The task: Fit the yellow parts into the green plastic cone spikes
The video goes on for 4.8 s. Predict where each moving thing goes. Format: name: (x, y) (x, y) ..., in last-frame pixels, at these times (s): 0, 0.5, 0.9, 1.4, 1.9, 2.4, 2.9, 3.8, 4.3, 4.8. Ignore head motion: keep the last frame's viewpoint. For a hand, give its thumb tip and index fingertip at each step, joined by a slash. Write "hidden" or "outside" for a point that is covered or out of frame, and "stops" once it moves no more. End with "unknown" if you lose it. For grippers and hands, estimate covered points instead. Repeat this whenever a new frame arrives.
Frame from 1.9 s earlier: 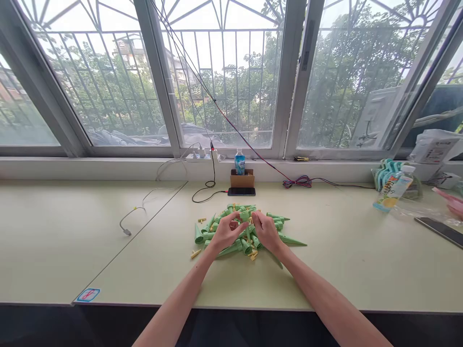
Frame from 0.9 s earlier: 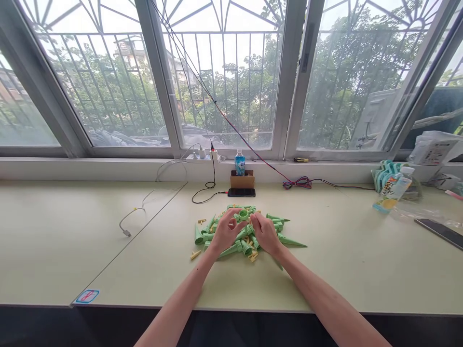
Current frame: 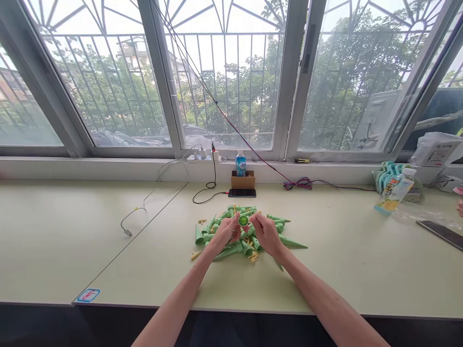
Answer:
left hand: (241, 213)/(246, 233) (248, 222)/(250, 212) (241, 212)/(241, 230) (239, 212)/(243, 237) (242, 215)/(246, 232) (248, 222)/(246, 222) (249, 226)/(247, 213) (243, 214)/(246, 235) (249, 223)/(249, 213) (251, 225)/(248, 222)

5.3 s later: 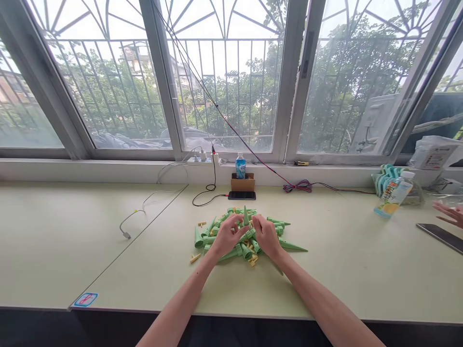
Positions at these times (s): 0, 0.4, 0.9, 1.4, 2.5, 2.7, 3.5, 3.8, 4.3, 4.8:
green plastic cone spike with yellow valve: (246, 218) (245, 222) (244, 224) (247, 226) (246, 222) (245, 220) (245, 218) (242, 225) (244, 227) (246, 220)
left hand: (249, 226)/(247, 222) (242, 217)/(244, 239) (242, 218)/(245, 238) (244, 220)/(245, 238) (249, 229)/(246, 219) (248, 227)/(244, 222) (236, 214)/(249, 233) (237, 214)/(248, 236) (242, 219)/(246, 237) (247, 225)/(247, 229)

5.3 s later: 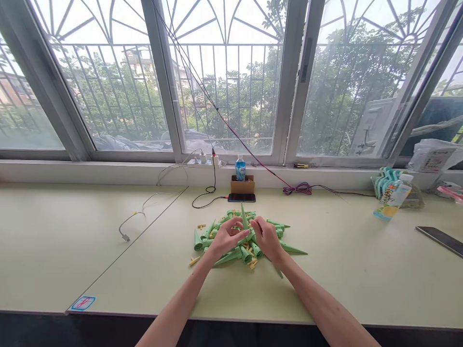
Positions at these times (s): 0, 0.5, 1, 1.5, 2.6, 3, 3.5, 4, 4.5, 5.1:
green plastic cone spike with yellow valve: (245, 218) (245, 219) (243, 218) (243, 219) (246, 220) (244, 224) (243, 226) (245, 228) (247, 229) (244, 224)
left hand: (249, 232)/(247, 224) (251, 233)/(247, 227) (247, 227)/(244, 226) (247, 228)/(245, 224) (241, 219)/(241, 223) (240, 218)/(245, 243) (243, 221)/(246, 238) (244, 223)/(245, 238) (249, 229)/(246, 233) (249, 229)/(247, 227)

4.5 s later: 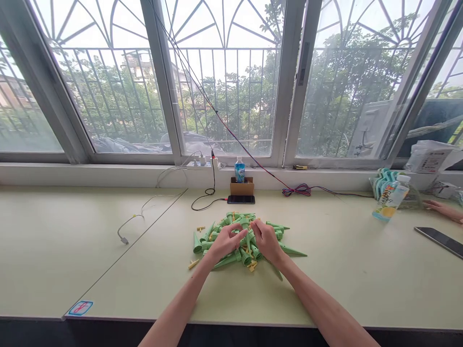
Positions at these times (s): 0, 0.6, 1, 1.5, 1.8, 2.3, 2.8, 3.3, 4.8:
green plastic cone spike with yellow valve: (247, 231) (244, 226) (242, 225) (241, 223) (241, 223) (243, 225) (246, 227) (246, 222) (242, 231)
left hand: (248, 231)/(245, 235) (249, 231)/(246, 229) (246, 229)/(245, 232) (245, 226)/(242, 232) (245, 228)/(241, 233) (248, 230)/(247, 227) (246, 227)/(243, 231) (239, 221)/(245, 242) (242, 224)/(242, 235)

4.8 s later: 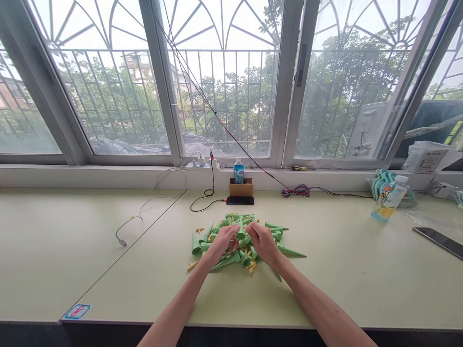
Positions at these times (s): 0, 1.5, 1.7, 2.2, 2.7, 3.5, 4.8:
green plastic cone spike with yellow valve: (242, 232) (240, 222) stops
left hand: (241, 226)/(241, 236) (246, 230)/(247, 226) (246, 230)/(247, 226) (246, 230)/(245, 229) (246, 230)/(245, 229) (246, 230)/(245, 229) (246, 234)/(248, 225)

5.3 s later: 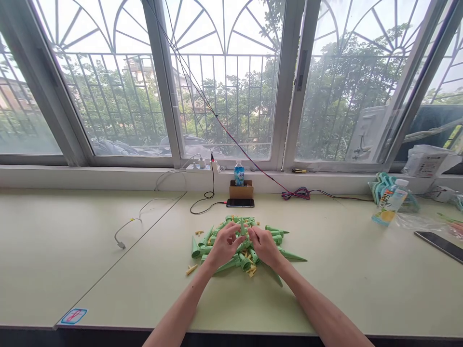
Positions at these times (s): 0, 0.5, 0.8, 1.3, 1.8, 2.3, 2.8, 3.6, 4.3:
left hand: (246, 237)/(249, 228) (246, 236)/(249, 231) (246, 237)/(247, 234) (245, 236)/(247, 233) (241, 229)/(241, 229) (238, 225)/(241, 247) (241, 227)/(239, 248) (244, 232)/(239, 244) (245, 235)/(245, 233)

